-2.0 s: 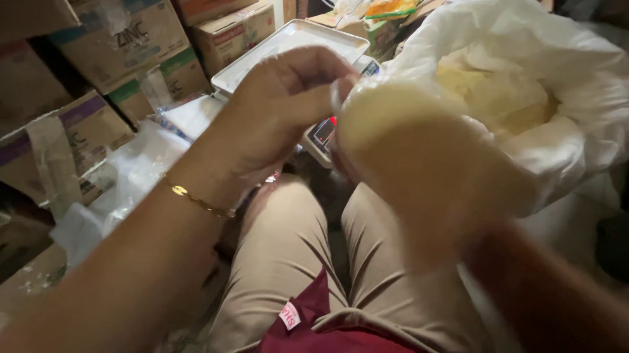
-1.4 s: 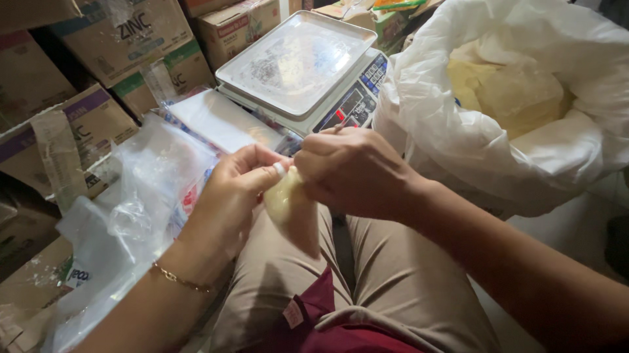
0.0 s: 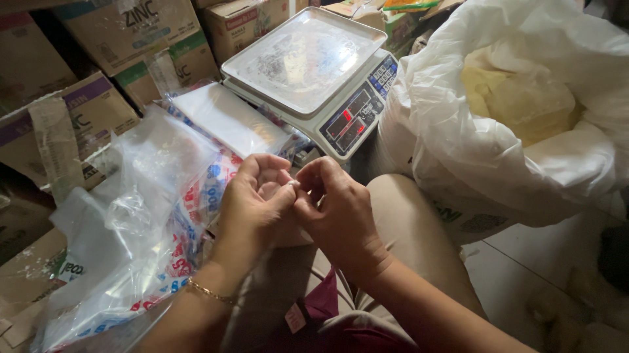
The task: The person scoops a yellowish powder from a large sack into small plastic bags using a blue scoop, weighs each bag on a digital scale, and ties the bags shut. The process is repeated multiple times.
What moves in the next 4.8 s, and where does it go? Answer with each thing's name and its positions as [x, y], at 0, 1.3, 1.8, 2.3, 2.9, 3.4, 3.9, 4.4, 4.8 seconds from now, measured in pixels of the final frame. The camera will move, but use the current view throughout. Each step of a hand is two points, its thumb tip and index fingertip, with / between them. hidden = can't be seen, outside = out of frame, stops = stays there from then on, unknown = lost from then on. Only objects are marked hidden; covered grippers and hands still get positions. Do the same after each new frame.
left hand: [293, 186]/[288, 169] [286, 208]/[289, 172] [289, 205]/[292, 184] [286, 199]/[279, 197] [270, 189]/[264, 184] [315, 198]/[320, 203] [299, 185]/[313, 194] [310, 204]/[322, 183] [302, 198]/[298, 191]
right hand: [296, 193]/[303, 180] [290, 185]/[292, 177] [317, 124]/[301, 113] [300, 159]/[301, 153] [291, 170]/[292, 167] [284, 147]/[278, 143] [331, 122]/[325, 114] [319, 196]/[320, 188] [344, 187]/[349, 205]

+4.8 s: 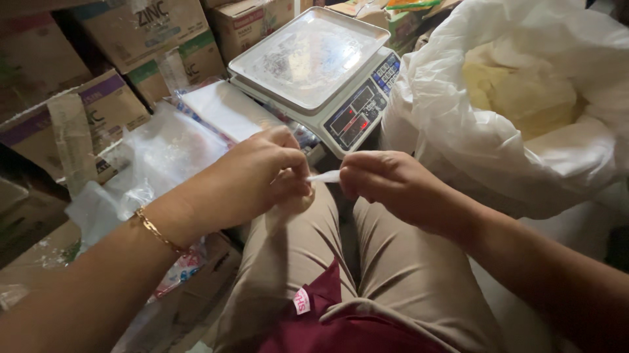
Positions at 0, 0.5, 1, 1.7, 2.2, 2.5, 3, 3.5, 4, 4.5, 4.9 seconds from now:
small plastic bag of yellow powder: [293, 204] [469, 137] [295, 189] [286, 211] [296, 208] [298, 206] [297, 207] [298, 212] [301, 209] [301, 206] [300, 203]
left hand: [305, 187]/[300, 182] [377, 85]/[380, 88] [286, 144]/[294, 150] [288, 174]/[293, 170] [301, 179]/[300, 166] [297, 183]/[294, 168] [296, 171]/[287, 163] [307, 187]/[306, 184] [296, 185]/[311, 184] [313, 187]/[304, 174] [312, 183]/[300, 172]
right hand: [346, 176]/[350, 195] [373, 126]/[355, 126] [313, 155]/[312, 153] [292, 186]/[301, 173] [310, 177]/[314, 166] [311, 178]/[309, 170] [309, 181]/[312, 168] [304, 174]/[310, 164] [303, 169]/[311, 179] [307, 165]/[311, 178] [311, 165]/[310, 177]

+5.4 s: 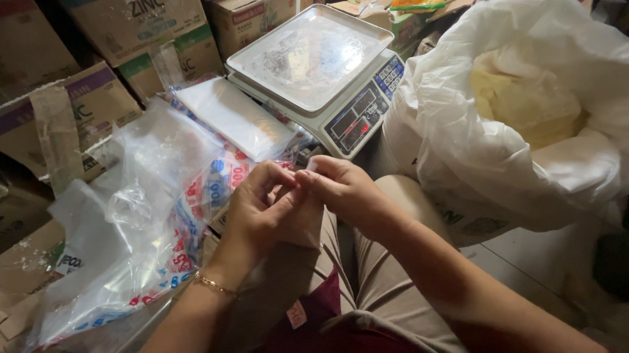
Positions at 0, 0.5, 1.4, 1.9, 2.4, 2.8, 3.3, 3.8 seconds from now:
small plastic bag of yellow powder: [303, 218] [301, 216] [306, 219] [310, 209] [389, 212] [428, 220] [521, 227] [601, 298]
left hand: [303, 190]/[295, 186] [311, 192]/[298, 183] [321, 198]/[307, 185] [322, 219]/[301, 191] [294, 194]/[289, 175] [341, 250]/[314, 207] [461, 219]/[474, 190] [533, 264]/[535, 256]
right hand: [304, 176]/[307, 189] [310, 173]/[306, 186] [320, 172]/[320, 183] [322, 191]/[309, 188] [422, 176]/[390, 181] [466, 185]/[424, 188] [565, 234]/[505, 223] outside/[596, 303]

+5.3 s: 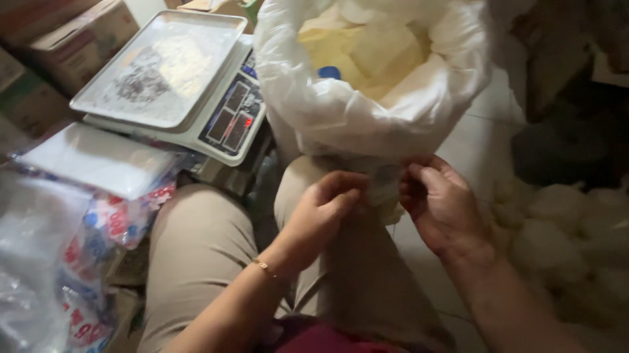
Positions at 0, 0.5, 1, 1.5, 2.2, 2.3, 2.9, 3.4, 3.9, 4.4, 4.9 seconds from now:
small plastic bag of yellow powder: hidden hidden hidden hidden [108, 160] [106, 161] [102, 165] [256, 222] [252, 209] [230, 206] [232, 180]
left hand: [353, 196]/[364, 184] [178, 189]/[176, 172] [163, 185]/[164, 176] [145, 183]/[147, 178] [138, 175]/[130, 176] [139, 176]/[130, 176] [86, 137]/[77, 141] [241, 181]/[244, 189] [226, 167]/[243, 184] [213, 143]/[202, 156] [215, 142]/[207, 126]
right hand: [416, 168]/[407, 161] [330, 182]/[321, 179] [289, 196]/[279, 196] [274, 211]/[265, 211] [272, 214]/[264, 214] [271, 214]/[263, 214] [274, 211]/[266, 212] [234, 197]/[240, 180] [237, 176]/[229, 169] [211, 171]/[216, 141] [247, 156]/[213, 148]

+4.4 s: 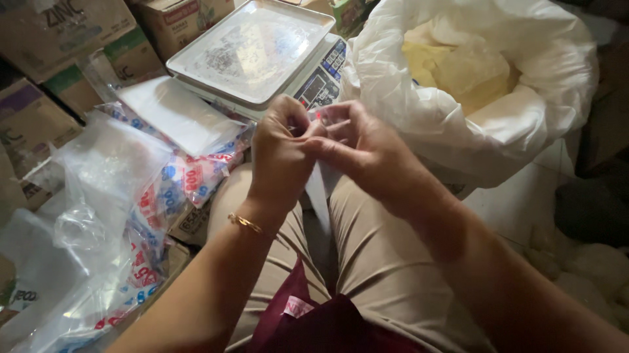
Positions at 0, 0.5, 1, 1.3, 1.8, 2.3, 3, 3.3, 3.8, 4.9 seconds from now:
small plastic bag of yellow powder: [320, 181] [322, 158] [329, 171] [329, 171] [331, 134] [335, 104] [329, 94] [341, 41] [444, 40] [454, 71]
clear plastic scoop: [472, 73] [472, 73] [472, 73] [472, 73] [477, 40] [470, 53] [446, 38] [453, 38] [495, 4] outside
left hand: [319, 120]/[306, 130] [317, 119]/[316, 103] [320, 142]/[335, 138] [322, 148]/[333, 141] [321, 129]/[332, 115] [323, 99]/[333, 88] [317, 70]/[328, 63] outside outside [459, 41]/[455, 32]
right hand: [318, 144]/[321, 118] [340, 139]/[311, 125] [458, 65]/[470, 55] [451, 85]/[518, 42] [472, 75]/[508, 37] [486, 95]/[495, 73] [426, 72]/[441, 60] [448, 65]/[449, 69] [526, 52]/[515, 55] [567, 27]/outside

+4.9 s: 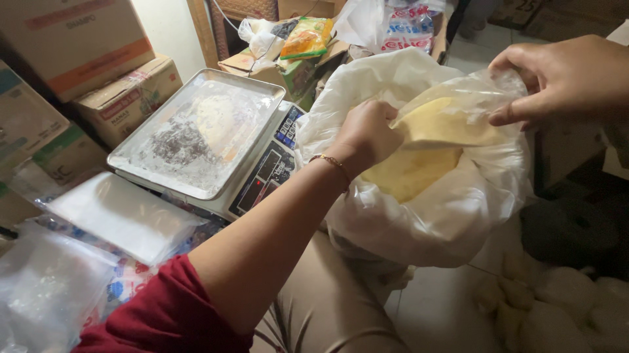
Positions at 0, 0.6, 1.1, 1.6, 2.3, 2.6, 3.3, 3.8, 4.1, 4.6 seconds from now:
small plastic bag of yellow powder: [398, 157] [391, 160] [390, 155] [392, 152] [417, 152] [415, 159] [447, 125] [394, 94] [247, 106] [184, 149]
clear plastic scoop: [457, 113] [454, 111] [458, 115] hidden hidden hidden hidden hidden hidden [399, 145]
left hand: [398, 131]/[394, 119] [396, 132]/[392, 119] [386, 132]/[382, 126] [392, 117]/[391, 114] [431, 120]/[438, 125] [421, 124]/[429, 130] [452, 165]/[451, 144] [363, 131]/[370, 125] [205, 125]/[236, 126] [200, 176]/[175, 137]
right hand: [493, 123]/[502, 78] [503, 117]/[507, 77] [477, 121]/[488, 83] [410, 139]/[415, 146] [431, 70]/[431, 77] [416, 97]/[421, 103] [506, 23]/[499, 35] outside/[463, 11] [276, 3]/[291, 34] [194, 99]/[200, 125]

